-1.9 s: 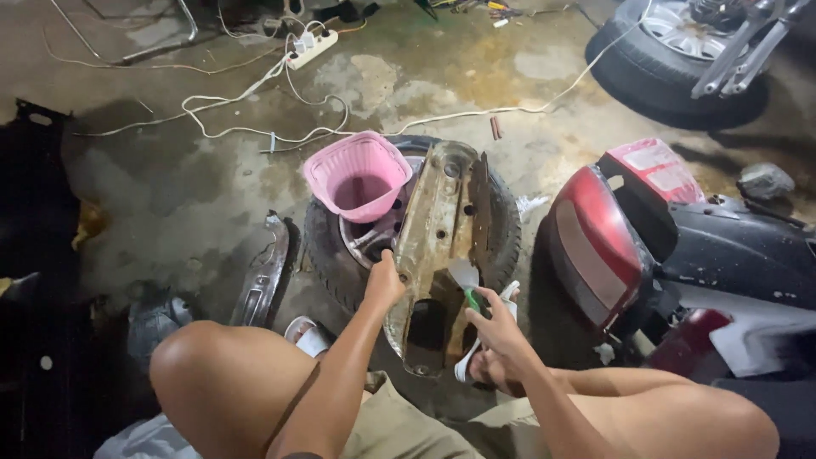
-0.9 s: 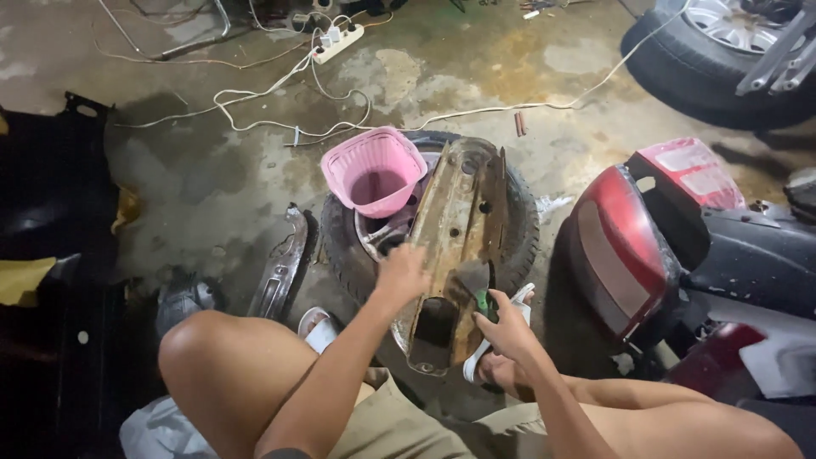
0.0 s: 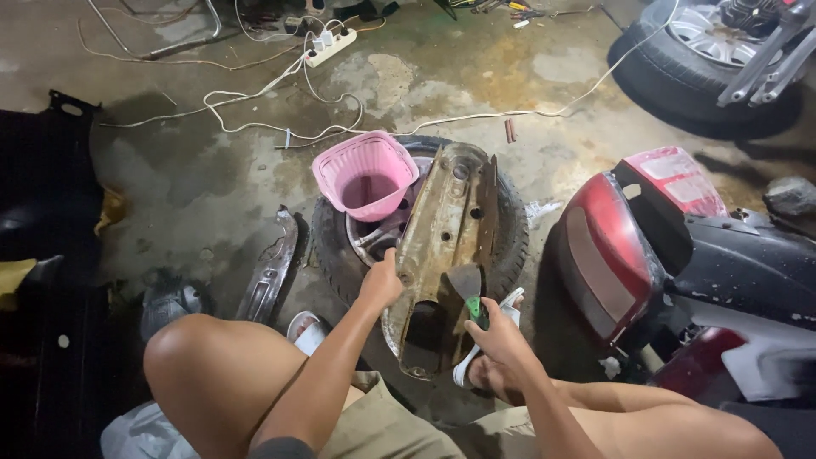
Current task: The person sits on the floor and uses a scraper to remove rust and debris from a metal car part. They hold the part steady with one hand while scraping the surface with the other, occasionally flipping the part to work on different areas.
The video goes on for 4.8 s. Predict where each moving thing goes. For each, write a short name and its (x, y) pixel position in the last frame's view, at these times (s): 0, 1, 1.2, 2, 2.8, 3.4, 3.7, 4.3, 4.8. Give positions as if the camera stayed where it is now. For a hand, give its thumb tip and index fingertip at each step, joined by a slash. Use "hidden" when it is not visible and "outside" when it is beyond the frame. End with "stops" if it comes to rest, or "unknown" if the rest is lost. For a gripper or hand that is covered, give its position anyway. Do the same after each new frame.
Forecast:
rusty metal car part: (446, 251) (445, 249) (458, 250) (470, 253) (474, 250) (471, 251) (475, 252) stops
green-handled scraper: (471, 297) (463, 294) (466, 300) (473, 311) (487, 289) (512, 290) (517, 290) (501, 301) (484, 306)
left hand: (392, 280)/(392, 254) (421, 258)/(421, 238) (435, 270)/(432, 248) (472, 266)/(456, 240) (478, 258)/(466, 236) (464, 258)/(458, 234) (464, 254)/(461, 232) stops
right hand: (458, 329)/(479, 305) (466, 326)/(472, 310) (464, 326)/(471, 309) (464, 333)/(471, 318) (482, 315)/(480, 302) (514, 300)/(509, 281) (515, 303)/(521, 280) (493, 318)/(497, 293) (479, 327)/(480, 304)

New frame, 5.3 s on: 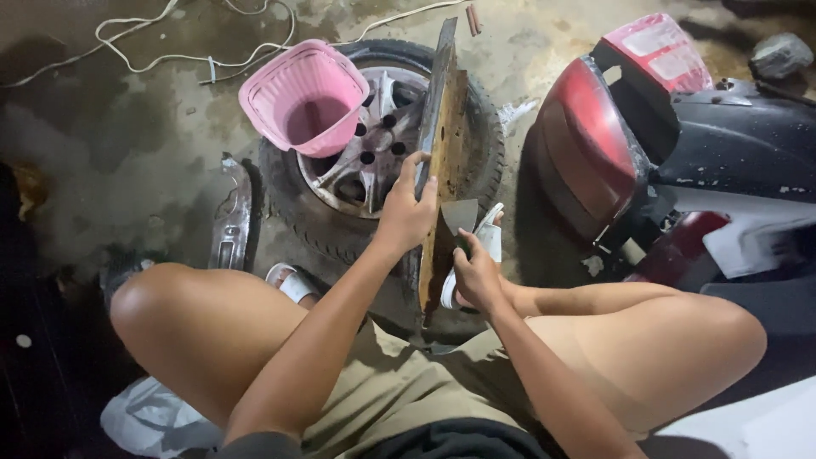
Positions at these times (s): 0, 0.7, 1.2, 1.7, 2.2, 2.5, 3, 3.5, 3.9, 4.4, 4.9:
green-handled scraper: (462, 231) (463, 219) (465, 221) (481, 217) (474, 213) (473, 215) (470, 216) (459, 222) (469, 214) stops
left hand: (436, 180)/(431, 154) (438, 181)/(434, 155) (442, 186)/(435, 155) (435, 192)/(424, 153) (436, 192)/(426, 153) (437, 192)/(426, 154) (430, 194)/(420, 154) stops
right hand: (457, 250)/(458, 226) (459, 239)/(461, 221) (459, 238)/(463, 217) (466, 231)/(477, 216) (465, 230)/(474, 210) (463, 235)/(472, 214) (459, 234)/(478, 215) (449, 244)/(465, 225) (461, 234)/(476, 220) (458, 231)/(472, 218) (458, 226)/(467, 221)

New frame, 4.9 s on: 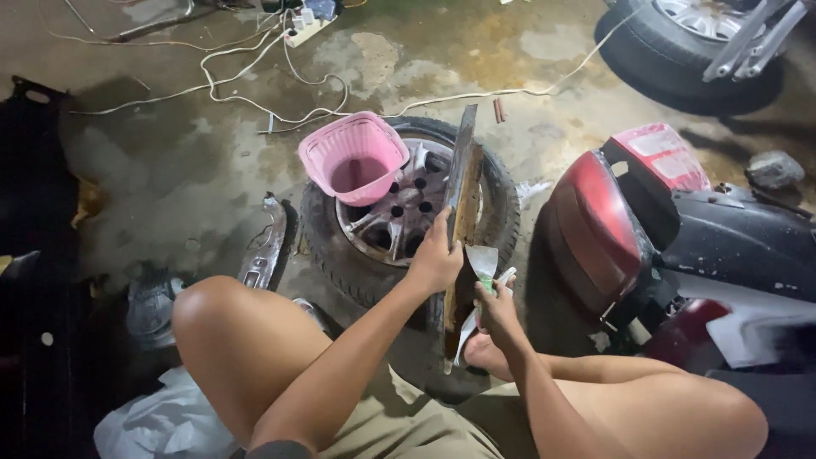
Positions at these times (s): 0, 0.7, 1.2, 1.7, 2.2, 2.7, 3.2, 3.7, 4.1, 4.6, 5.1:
green-handled scraper: (485, 273) (499, 270) (487, 290) (479, 288) (478, 278) (474, 274) (477, 272) (483, 262) stops
right hand: (475, 282)/(483, 280) (492, 283)/(501, 277) (479, 317)/(484, 288) (474, 322)/(473, 305) (471, 313)/(478, 288) (464, 311)/(471, 284) (467, 308)/(475, 281) (491, 282)/(487, 268) (483, 278)/(480, 267) stops

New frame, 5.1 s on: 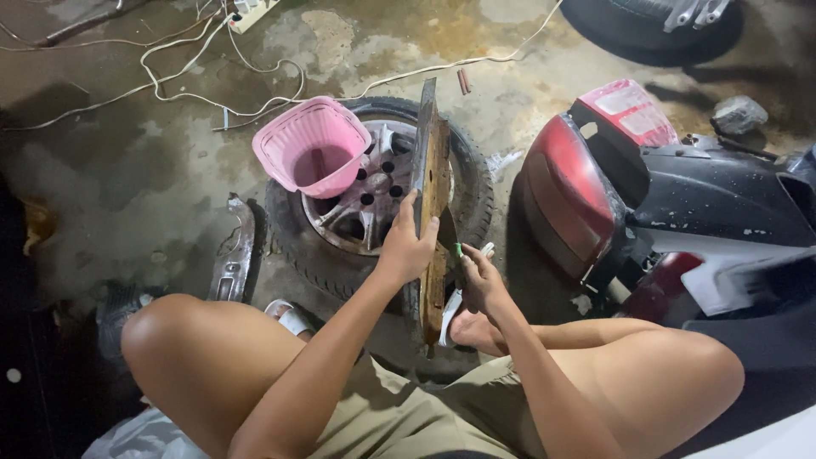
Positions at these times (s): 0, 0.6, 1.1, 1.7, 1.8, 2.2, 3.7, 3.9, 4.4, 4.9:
green-handled scraper: (455, 242) (455, 242) (453, 239) (457, 238) (453, 243) (450, 243) (441, 252) (439, 246) (438, 256) (436, 266)
right hand: (461, 256)/(456, 245) (460, 257)/(456, 242) (453, 260)/(450, 243) (456, 260)/(451, 244) (451, 262)/(447, 247) (456, 259)/(451, 246) (440, 268)/(438, 248) (439, 268)/(438, 249) (434, 275)/(436, 247) (431, 273)/(432, 249)

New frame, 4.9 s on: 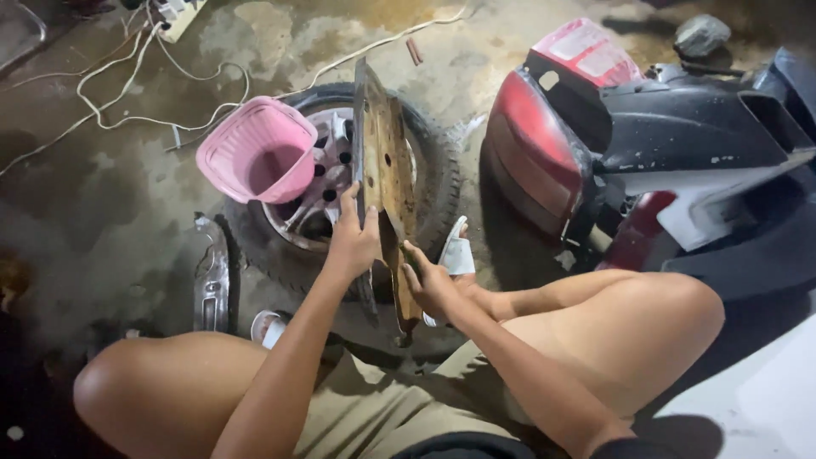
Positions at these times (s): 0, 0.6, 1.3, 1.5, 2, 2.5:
green-handled scraper: (405, 252) (407, 240) (409, 232) (410, 236) (420, 230) (431, 211)
left hand: (373, 203)/(357, 180) (364, 234)/(348, 186) (345, 231)/(340, 185) (340, 230)/(335, 185) (344, 234)/(337, 186) (357, 227)/(350, 183)
right hand: (401, 260)/(399, 235) (406, 256)/(405, 230) (410, 252)/(409, 233) (412, 252)/(411, 236) (419, 240)/(415, 227) (439, 222)/(438, 216)

